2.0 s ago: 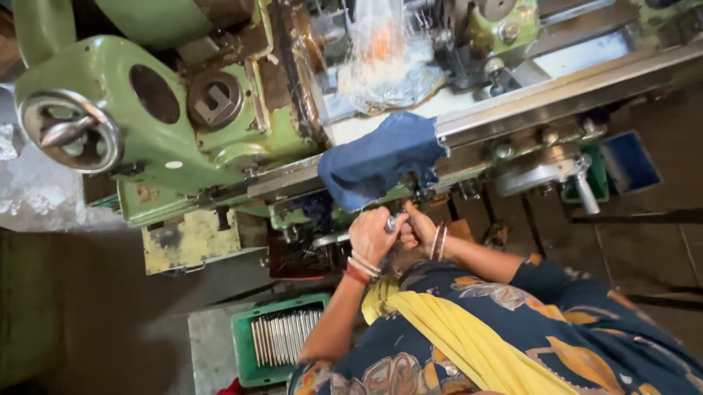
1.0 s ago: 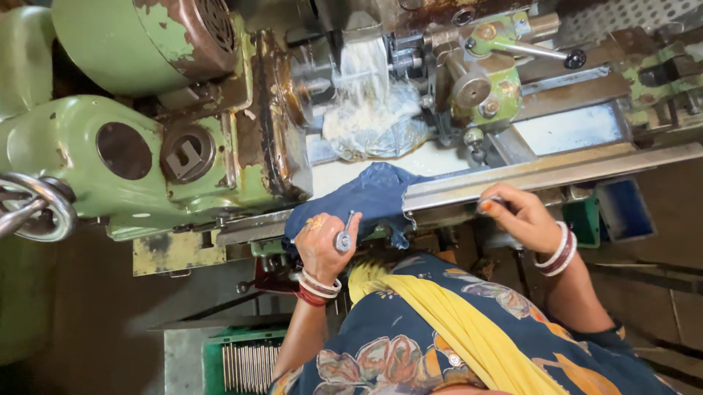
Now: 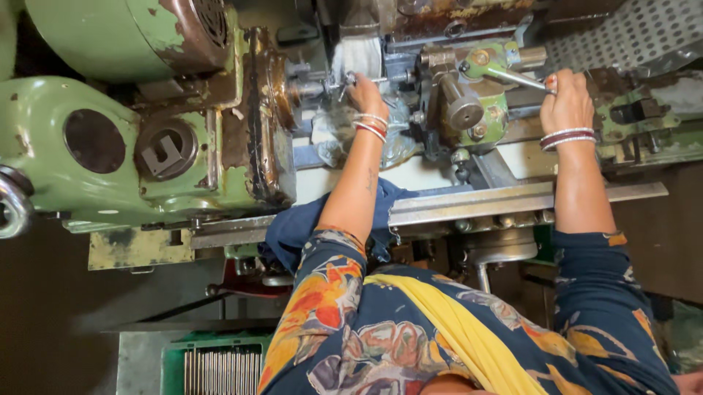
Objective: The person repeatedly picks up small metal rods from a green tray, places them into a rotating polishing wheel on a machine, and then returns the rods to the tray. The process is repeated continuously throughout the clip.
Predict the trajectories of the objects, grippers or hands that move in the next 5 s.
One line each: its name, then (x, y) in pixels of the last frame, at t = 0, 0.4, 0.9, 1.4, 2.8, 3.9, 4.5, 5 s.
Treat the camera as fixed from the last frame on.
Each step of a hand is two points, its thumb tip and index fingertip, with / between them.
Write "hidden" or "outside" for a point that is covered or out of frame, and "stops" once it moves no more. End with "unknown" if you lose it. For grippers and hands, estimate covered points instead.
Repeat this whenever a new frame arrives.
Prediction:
steel rod: (368, 80) (368, 80) (368, 80) (368, 80) (363, 106) (355, 98) (367, 106) (268, 215)
metal drive dog clamp: (349, 80) (344, 79) (343, 79) (341, 78) (345, 86) (335, 87) stops
metal drive dog clamp: (328, 83) (328, 83) (328, 83) (328, 83) (341, 103) (338, 102) hidden hidden
small metal key wrench: (551, 88) (551, 91) (553, 90) (554, 90) (562, 85) (569, 86) (676, 115) hidden
left hand: (351, 65)/(355, 78) (347, 63)/(354, 71) (345, 63)/(350, 74) (345, 63)/(346, 75) (348, 66)/(362, 65) (333, 64)/(350, 67) (359, 54)/(365, 67) (396, 94)/(388, 85)
right hand: (554, 86)/(552, 81) (554, 84)/(554, 82) (555, 83)/(555, 81) (558, 81)/(558, 79) (568, 84)/(564, 80) (570, 82)/(565, 81) (671, 116)/(681, 80) (564, 194)/(566, 187)

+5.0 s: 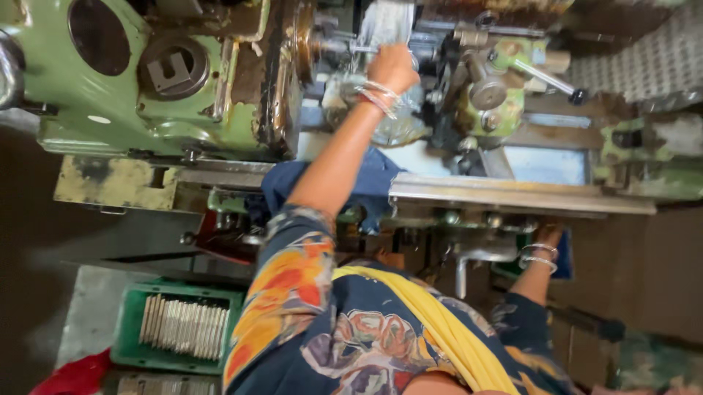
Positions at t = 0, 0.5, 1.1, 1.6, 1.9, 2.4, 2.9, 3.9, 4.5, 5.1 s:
steel rod: (288, 153) (183, 228) (289, 250) (307, 250) (280, 286) hidden hidden hidden hidden hidden
steel rod: hidden hidden hidden hidden hidden hidden (213, 393) (259, 248) (312, 239) (278, 267)
metal drive dog clamp: hidden hidden (310, 229) (320, 231) (341, 204) (356, 216) (351, 211) (298, 213) (317, 211) (312, 284)
small metal key wrench: hidden hidden hidden hidden hidden (389, 253) (388, 245) (354, 224) (332, 211) (340, 230)
left hand: (412, 75)/(405, 65) (189, 218)/(176, 224) (311, 236)/(295, 224) (317, 235)/(303, 230) (280, 268)/(275, 260) (210, 331)/(205, 321) outside (265, 238)/(268, 225) (315, 216)/(313, 208) (320, 276)/(308, 278)
right hand: (550, 206)/(552, 201) (406, 249)/(405, 251) (322, 218)/(326, 229) (340, 227)/(341, 233) (354, 207)/(354, 214) (367, 221)/(371, 227) (363, 215)/(368, 222) (307, 211)/(309, 219) (341, 207)/(339, 217) (319, 267)/(330, 287)

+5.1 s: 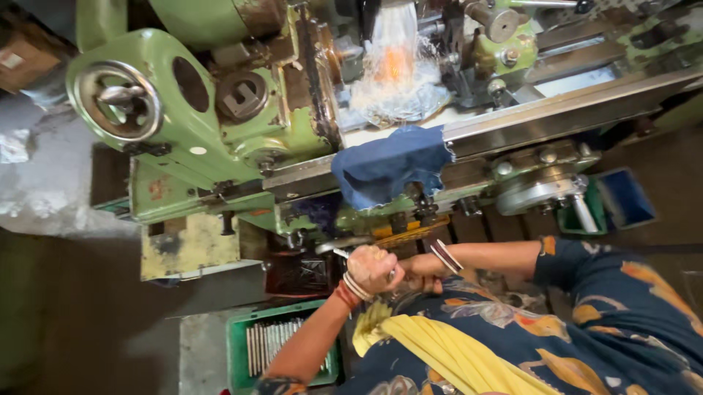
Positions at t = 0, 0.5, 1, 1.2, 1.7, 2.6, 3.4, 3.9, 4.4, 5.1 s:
steel rod: hidden hidden hidden hidden hidden (402, 33) (402, 33) (400, 33) (400, 32) (402, 51)
steel rod: (354, 259) (311, 270) (284, 290) (278, 303) (284, 285) (329, 90) (390, 45) (391, 35) (393, 32) (395, 46)
metal drive dog clamp: hidden hidden hidden hidden hidden (372, 42) (372, 42) (374, 40) (373, 38) (375, 57)
metal drive dog clamp: (389, 274) (310, 271) (282, 292) (275, 305) (281, 290) (309, 117) (379, 51) (384, 43) (385, 40) (370, 57)
small metal key wrench: (399, 215) (413, 227) (541, 314) (538, 298) (533, 257) hidden (575, 15) (579, 14) (581, 11) (582, 9)
left hand: (396, 257)/(386, 262) (323, 250)/(313, 272) (292, 268)/(287, 288) (285, 278)/(283, 302) (291, 263)/(286, 282) (336, 79)/(346, 105) (382, 32)/(384, 48) (385, 27)/(391, 37) (385, 19)/(395, 33) (369, 37)/(382, 42)
right hand: (389, 260)/(407, 275) (418, 231)/(416, 241) (555, 318)/(558, 394) (519, 301)/(528, 371) (569, 258)/(568, 331) outside/(567, 12) (574, 6)/(574, 6) (579, 4)/(580, 7) (576, 11)/(574, 15) (583, 10)/(575, 15)

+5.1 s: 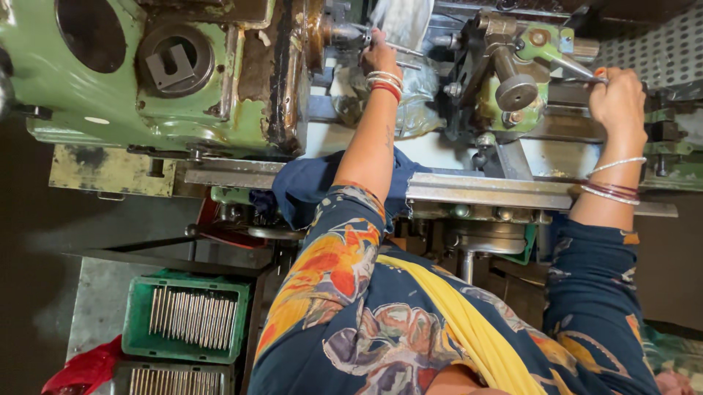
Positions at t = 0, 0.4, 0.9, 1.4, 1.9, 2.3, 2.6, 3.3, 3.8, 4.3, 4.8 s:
steel rod: (395, 63) (396, 59) (398, 56) (401, 57) (234, 123) (272, 252) (268, 260) (283, 252) hidden hidden hidden
steel rod: (393, 45) (397, 42) (413, 38) (417, 44) stops
steel rod: hidden hidden hidden hidden hidden hidden hidden hidden hidden (214, 369) (197, 334)
metal drive dog clamp: (364, 56) (365, 53) (325, 72) (279, 94) (224, 120) (289, 237) (295, 241) (282, 240) (350, 215) (340, 206) (322, 220)
metal drive dog clamp: (366, 36) (367, 34) (378, 35) (394, 42) stops
small metal key wrench: (600, 78) (600, 79) hidden hidden hidden (326, 217) hidden hidden hidden hidden hidden
steel lever with black knob: (571, 66) (572, 66) (572, 69) (592, 76) stops
left hand: (371, 14)/(384, 23) (367, 8)/(380, 14) (360, 4)/(378, 5) (426, 65)/(415, 54) (233, 130)/(221, 116) (306, 228)/(290, 217) (318, 234)/(304, 218) (317, 227)/(311, 222) (281, 300)/(258, 297) (220, 373)/(208, 367) (206, 319)/(185, 318)
right hand: (600, 80)/(591, 81) (601, 77)/(593, 77) (597, 98)/(598, 74) (628, 203)/(635, 196) (488, 235)/(493, 231) (343, 216)/(340, 224) (327, 212)/(331, 219) (335, 203)/(337, 205) (390, 198)/(393, 202) (380, 188)/(381, 195) (356, 209)/(357, 216)

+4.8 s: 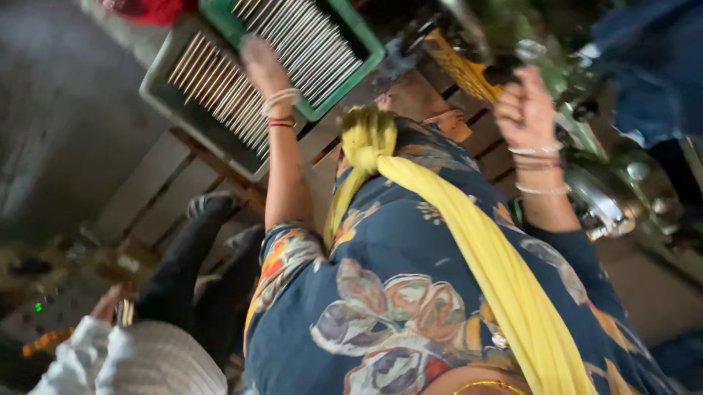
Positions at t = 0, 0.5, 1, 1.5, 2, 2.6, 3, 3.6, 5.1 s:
steel rod: (259, 50) (477, 67) (512, 35) (474, 24) outside outside outside outside outside
metal drive dog clamp: (531, 50) (503, 29) (528, 27) (499, 36) outside outside outside outside outside
small metal key wrench: hidden hidden hidden hidden hidden (523, 107) (547, 144) outside outside
left hand: (277, 42)/(257, 20) (499, 48)/(511, 17) (541, 46)/(549, 24) (528, 44)/(506, 35) outside outside outside outside outside
right hand: (532, 69)/(522, 78) (511, 48)/(497, 61) (537, 35)/(521, 45) (515, 37)/(488, 73) (526, 107)/(511, 113) (516, 98)/(506, 99) (540, 138)/(528, 137) outside outside

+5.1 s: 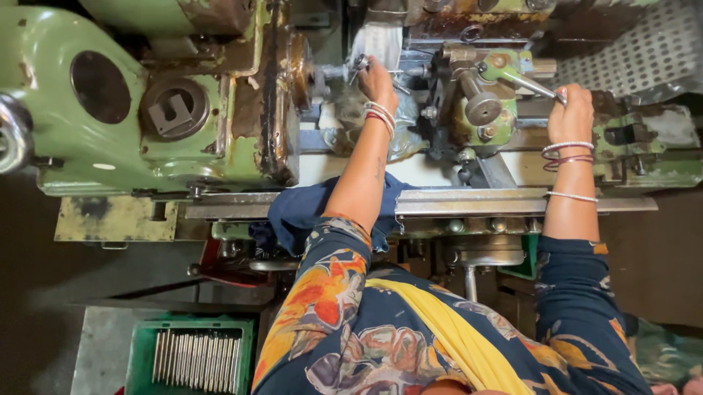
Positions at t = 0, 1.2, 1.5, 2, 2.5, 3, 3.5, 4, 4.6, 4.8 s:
steel rod: (373, 72) (380, 74) (381, 94) (377, 91) (376, 91) (382, 92) (199, 157) (283, 268) (276, 281) (261, 275)
steel rod: (371, 68) (384, 74) (379, 80) (374, 75) (374, 76) (368, 74) (368, 74) hidden hidden hidden
metal drive dog clamp: (361, 63) (359, 62) (353, 73) (345, 72) (343, 75) (337, 75) (337, 75) hidden hidden hidden
metal drive dog clamp: (346, 72) (347, 75) (349, 88) hidden hidden hidden (189, 158) (286, 263) (276, 277) (261, 272)
small metal key wrench: (561, 98) (564, 93) (558, 103) (567, 91) (558, 114) (458, 172) (374, 219) (300, 262) (291, 275) hidden
left hand: (366, 45)/(365, 55) (363, 43)/(370, 54) (353, 53)/(365, 60) (344, 53)/(358, 56) (349, 50)/(359, 56) (403, 97)/(388, 91) (205, 166)/(191, 160) (292, 267)/(280, 255) (286, 274)/(273, 263) (279, 268)/(263, 262)
right hand: (561, 85)/(558, 87) (560, 93)/(557, 100) (558, 104)/(558, 100) (560, 84)/(556, 88) (569, 112)/(566, 89) (593, 209)/(594, 202) (472, 258)/(477, 251) (309, 254)/(306, 263) (295, 268)/(293, 278) (283, 264)/(281, 270)

